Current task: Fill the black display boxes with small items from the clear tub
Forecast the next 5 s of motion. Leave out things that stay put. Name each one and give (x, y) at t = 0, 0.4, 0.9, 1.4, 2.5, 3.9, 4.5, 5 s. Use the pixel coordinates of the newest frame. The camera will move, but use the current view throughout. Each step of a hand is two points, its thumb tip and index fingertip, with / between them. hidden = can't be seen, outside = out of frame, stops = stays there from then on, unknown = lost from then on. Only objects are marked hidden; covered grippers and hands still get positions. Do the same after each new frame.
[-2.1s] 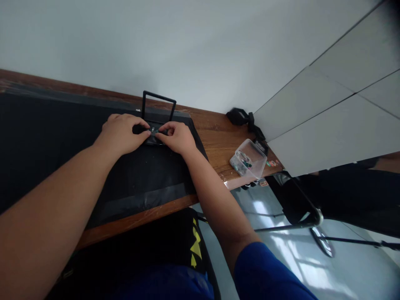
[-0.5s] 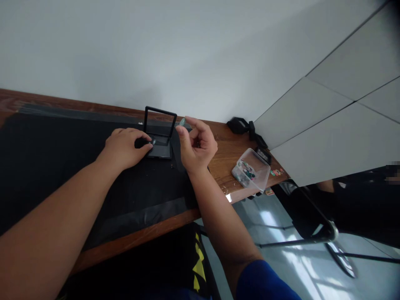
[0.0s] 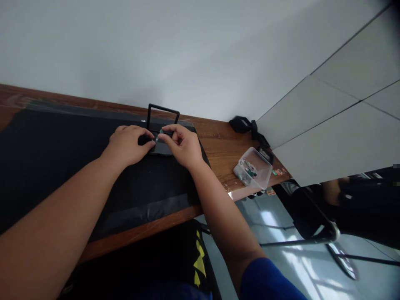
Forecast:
right hand: (158, 134)/(161, 130) (157, 143)/(161, 141) (165, 138)/(169, 134) (252, 161)/(252, 163) (247, 168)/(246, 167) (163, 141)/(168, 146) (167, 143)/(167, 139) (165, 137)/(166, 142)

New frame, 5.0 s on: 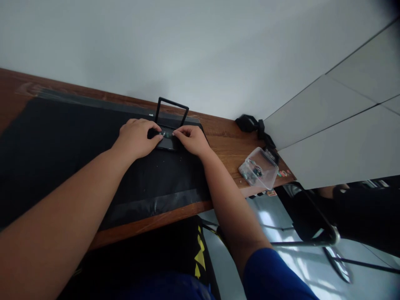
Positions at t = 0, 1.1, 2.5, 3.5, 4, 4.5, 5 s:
small pale pinkish-white stone: (173, 133) (171, 140) (171, 141) (170, 136) (167, 137) (167, 139) (166, 140)
right hand: (172, 132)/(172, 137) (172, 140)/(179, 142) (172, 143)/(171, 142) (173, 138)/(169, 135) (168, 140)/(166, 138) (167, 142)/(166, 141) (167, 143)/(165, 141)

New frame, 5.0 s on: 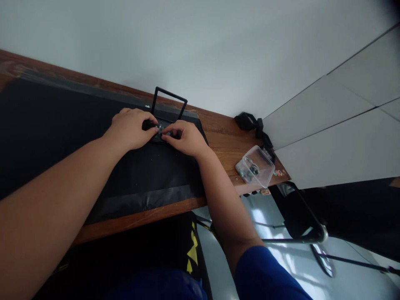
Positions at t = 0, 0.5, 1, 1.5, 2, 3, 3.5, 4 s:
small grey-green polished stone: (159, 127) (159, 127) (159, 126) (159, 126) (159, 125) (167, 114) (162, 107) (162, 109)
small pale pinkish-white stone: (162, 133) (168, 132) (167, 129) (165, 128) (167, 127) (171, 116) (167, 122) (167, 125)
left hand: (157, 128)/(155, 124) (157, 129)/(156, 125) (158, 129)/(156, 126) (159, 128)/(158, 125) (158, 125)/(157, 123) (168, 116)/(167, 111) (163, 111)/(165, 106) (166, 115)/(160, 110)
right hand: (163, 137)/(161, 134) (167, 137)/(168, 135) (165, 133)/(166, 131) (164, 131)/(164, 129) (165, 130)/(166, 128) (165, 117)/(167, 113) (163, 124)/(163, 119) (164, 127)/(164, 125)

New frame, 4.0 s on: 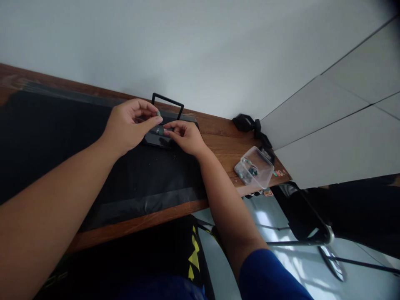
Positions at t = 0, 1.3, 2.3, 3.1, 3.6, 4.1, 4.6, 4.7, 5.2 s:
small grey-green polished stone: (159, 114) (171, 130) (166, 130) (169, 148) (168, 144) (167, 147) (165, 149) (167, 148) (170, 141)
left hand: (163, 120)/(157, 115) (174, 138)/(165, 129) (172, 136)/(167, 126) (175, 154)/(165, 148) (178, 148)/(169, 148) (170, 150)/(167, 148) (170, 158)/(168, 147) (171, 158)/(171, 146) (175, 147)/(170, 141)

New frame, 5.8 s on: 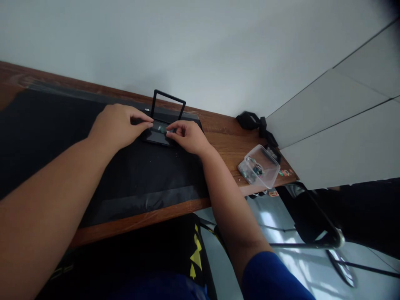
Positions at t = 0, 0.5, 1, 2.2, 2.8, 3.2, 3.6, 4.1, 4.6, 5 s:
left hand: (154, 124)/(150, 122) (157, 132)/(156, 131) (153, 130)/(151, 125) (156, 129)/(152, 130) (157, 124)/(153, 125) (156, 126)/(154, 127) (157, 127)/(156, 121) (163, 130)/(157, 122) (169, 131)/(157, 122) (167, 128)/(154, 122)
right hand: (166, 134)/(166, 132) (167, 135)/(167, 133) (167, 135)/(166, 133) (165, 133)/(165, 131) (165, 132)/(164, 131) (164, 132)/(165, 130) (166, 133)/(166, 131) (166, 131)/(167, 131) (185, 135)/(185, 136) (264, 161)/(263, 162)

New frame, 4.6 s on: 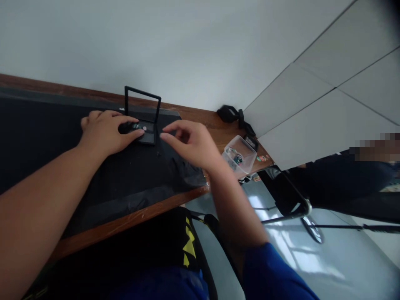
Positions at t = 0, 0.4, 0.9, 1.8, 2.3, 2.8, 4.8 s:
small translucent grey stone: hidden hidden hidden (168, 124) (155, 127) (153, 127) (146, 128)
right hand: (162, 132)/(163, 133) (242, 150)/(241, 151) (230, 156)/(231, 157) (164, 128)/(167, 125) (150, 126)/(148, 124) (152, 129)/(149, 124) (235, 156)/(235, 152)

